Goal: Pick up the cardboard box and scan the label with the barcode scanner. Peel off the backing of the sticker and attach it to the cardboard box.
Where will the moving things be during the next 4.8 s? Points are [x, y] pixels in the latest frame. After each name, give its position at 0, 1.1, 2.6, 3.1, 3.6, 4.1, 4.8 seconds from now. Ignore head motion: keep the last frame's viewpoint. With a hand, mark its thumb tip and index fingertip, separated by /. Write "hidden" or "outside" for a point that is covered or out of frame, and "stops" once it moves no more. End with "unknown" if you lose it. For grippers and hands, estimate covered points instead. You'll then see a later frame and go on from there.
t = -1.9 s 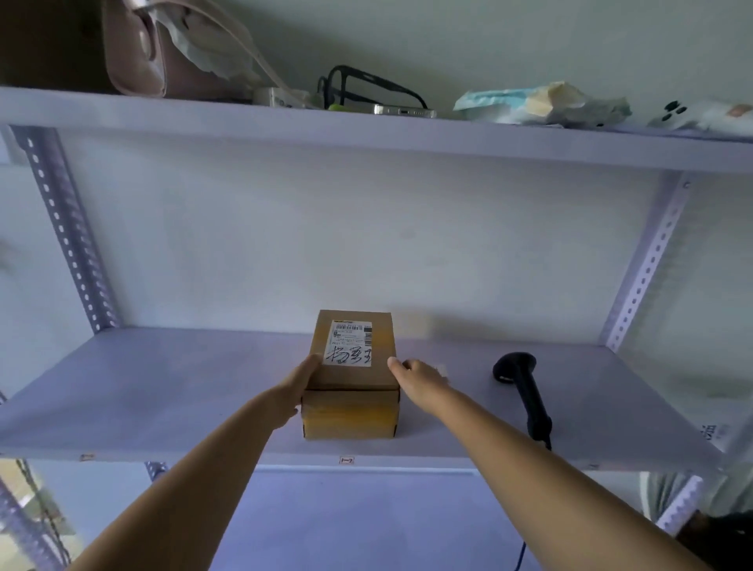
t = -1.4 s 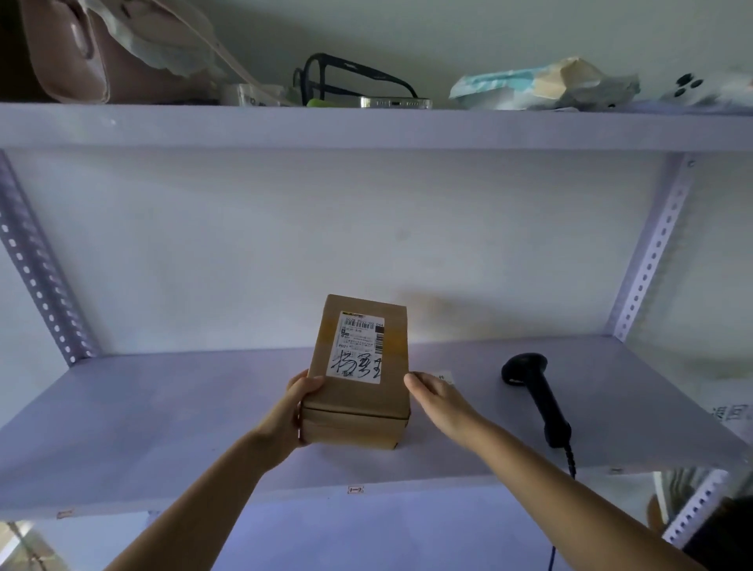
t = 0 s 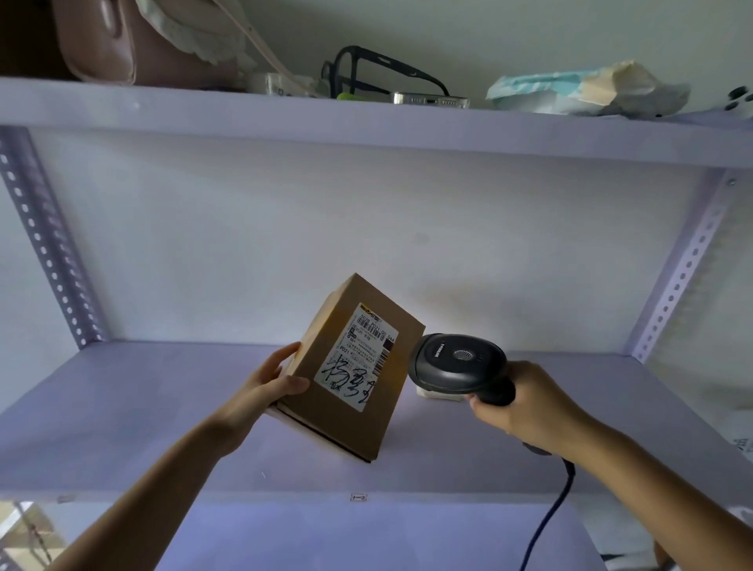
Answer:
cardboard box with shipping label: [349, 366] [354, 371] [353, 370] [356, 384] [365, 387] stops
black barcode scanner: [476, 377] [461, 391] [539, 381] [552, 395] stops
white sticker with printed characters: [441, 386] [441, 386] [441, 386] [441, 386] [441, 386] [423, 385] [426, 384]
left hand: [307, 385]/[309, 345] [313, 389]/[313, 345] [315, 385]/[329, 365] [321, 387]/[342, 389] [328, 386]/[350, 388] stops
right hand: [473, 400]/[486, 410] [469, 414]/[487, 413] [524, 382]/[537, 385] [542, 392]/[559, 412] [513, 363]/[519, 344] [431, 389]/[432, 389] [444, 385]/[441, 389]

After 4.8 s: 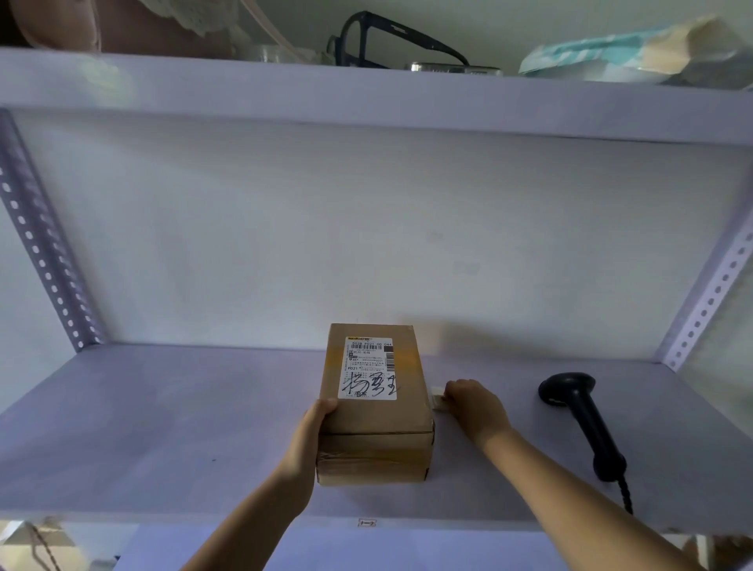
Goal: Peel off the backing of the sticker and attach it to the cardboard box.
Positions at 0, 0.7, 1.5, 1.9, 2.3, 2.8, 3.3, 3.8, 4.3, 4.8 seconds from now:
white sticker with printed characters: [440, 396] [439, 375] [428, 402] [433, 405] [427, 412] [396, 416] [391, 402] [416, 388] [396, 391] [382, 374]
translucent sticker backing paper: hidden hidden hidden hidden hidden hidden [353, 424] [247, 432] [240, 449] [240, 449]
left hand: [338, 400]/[357, 400] [424, 414]/[423, 422] [429, 441]/[429, 450] [422, 436]/[425, 442] [425, 428]/[433, 435] [410, 433]/[403, 436] [335, 447]/[332, 454] [236, 441]/[241, 450] [214, 405]/[220, 410] [388, 389]/[410, 394]
right hand: [459, 395]/[456, 399] [444, 376]/[435, 370] [421, 405]/[421, 393] [423, 405]/[423, 395] [419, 410]/[416, 399] [406, 424]/[401, 428] [422, 386]/[419, 401] [455, 382]/[446, 389] [434, 383]/[426, 393] [408, 384]/[404, 395]

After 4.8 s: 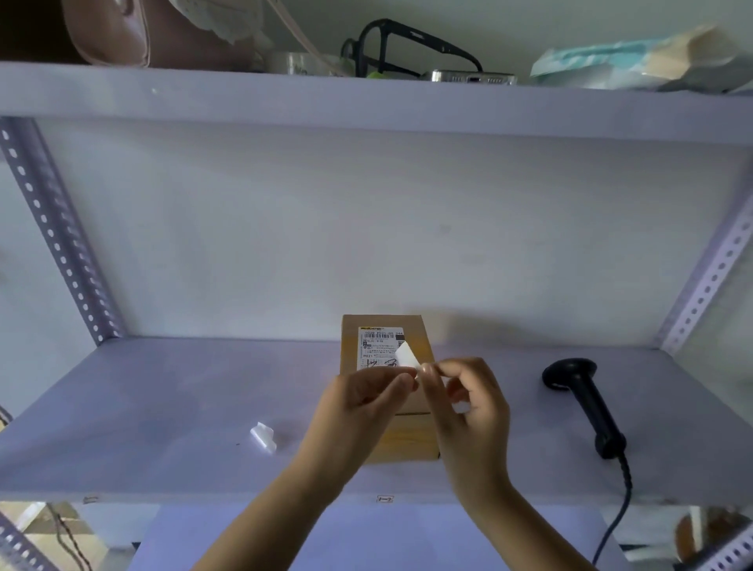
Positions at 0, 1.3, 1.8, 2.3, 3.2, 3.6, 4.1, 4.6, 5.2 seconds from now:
cardboard box with shipping label: [387, 379] [391, 395] [400, 423] [400, 426] [399, 391] [399, 393] stops
white sticker with printed characters: [408, 357] [394, 338] [390, 334] [387, 335] [391, 308] [393, 309] stops
left hand: [409, 372]/[431, 376] [374, 348]/[380, 353] [373, 334]/[368, 350] [368, 333]/[363, 346] [369, 313]/[368, 326] [374, 312]/[371, 330] [377, 317]/[371, 332] [379, 318]/[356, 312] [376, 320]/[359, 316]
right hand: [428, 367]/[423, 378] [420, 339]/[418, 350] [414, 331]/[412, 345] [412, 330]/[417, 341] [417, 307]/[419, 317] [416, 310]/[418, 320] [417, 310]/[421, 320] [418, 313]/[422, 323] [404, 309]/[452, 293]

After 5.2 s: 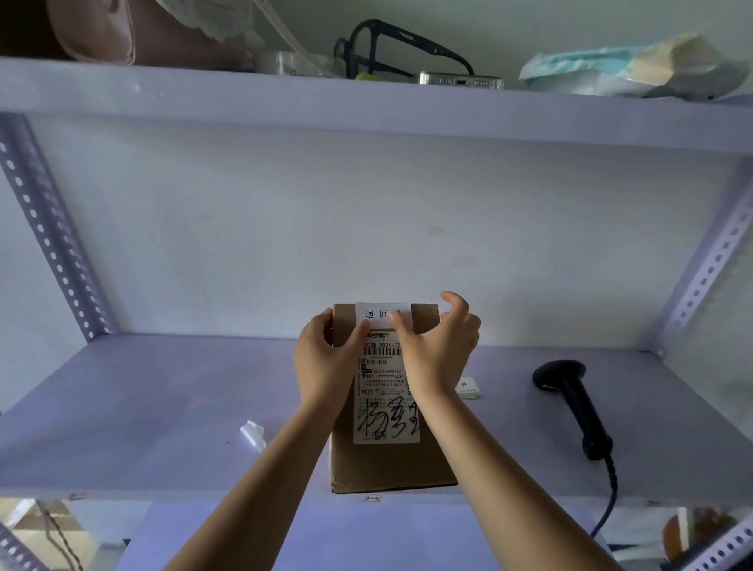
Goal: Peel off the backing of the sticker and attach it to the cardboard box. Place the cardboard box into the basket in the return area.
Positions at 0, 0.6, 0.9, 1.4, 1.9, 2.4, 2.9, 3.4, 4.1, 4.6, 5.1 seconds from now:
cardboard box with shipping label: [389, 398] [391, 392] [392, 387] [399, 376] [443, 365] [564, 418] outside hidden outside outside outside
white sticker with printed characters: [382, 314] [379, 314] [383, 312] [404, 304] [440, 281] [587, 321] outside hidden outside outside outside
left hand: [366, 320]/[349, 315] [352, 335]/[343, 305] [357, 352]/[341, 309] [366, 345]/[366, 316] [385, 352]/[397, 343] [514, 402]/[528, 377] outside unknown
right hand: [394, 309]/[443, 294] [420, 345]/[432, 316] [424, 348]/[440, 319] [437, 352]/[441, 324] [504, 342]/[500, 332] [654, 471]/[632, 416] outside unknown

